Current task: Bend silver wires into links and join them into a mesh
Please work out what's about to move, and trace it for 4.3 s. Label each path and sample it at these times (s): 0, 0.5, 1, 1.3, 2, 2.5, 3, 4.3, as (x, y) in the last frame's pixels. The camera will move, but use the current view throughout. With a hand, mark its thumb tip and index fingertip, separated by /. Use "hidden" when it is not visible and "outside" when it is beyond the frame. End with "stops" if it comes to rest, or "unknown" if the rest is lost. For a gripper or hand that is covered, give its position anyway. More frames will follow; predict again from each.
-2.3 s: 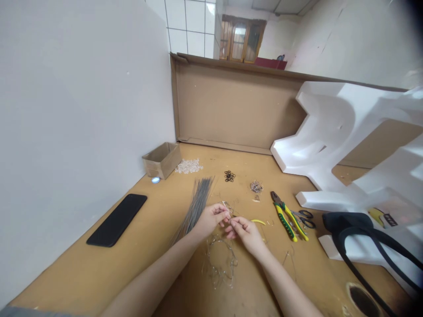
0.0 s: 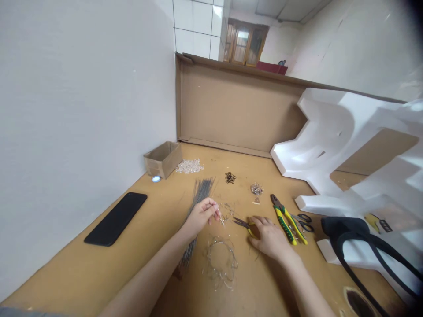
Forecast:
small yellow-handled needle-nose pliers: (248, 226) (252, 220) (233, 227) (232, 225) (229, 229) (234, 229) (239, 231) (236, 211)
short silver wire piece: (221, 218) (221, 221) (222, 223) (224, 225) (218, 222) (222, 226) (221, 216) (221, 208)
left hand: (220, 205)/(217, 208) (222, 208)/(218, 211) (225, 214)/(220, 216) (224, 214)/(221, 218) (220, 211)/(217, 216) (225, 215)/(221, 220) (223, 208)/(221, 211) (222, 212)/(223, 215)
right hand: (254, 236)/(251, 218) (259, 225)/(254, 221) (243, 228)/(242, 232) (239, 226)/(246, 233) (237, 232)/(244, 237) (241, 230)/(249, 236) (243, 232)/(247, 236) (231, 212)/(230, 215)

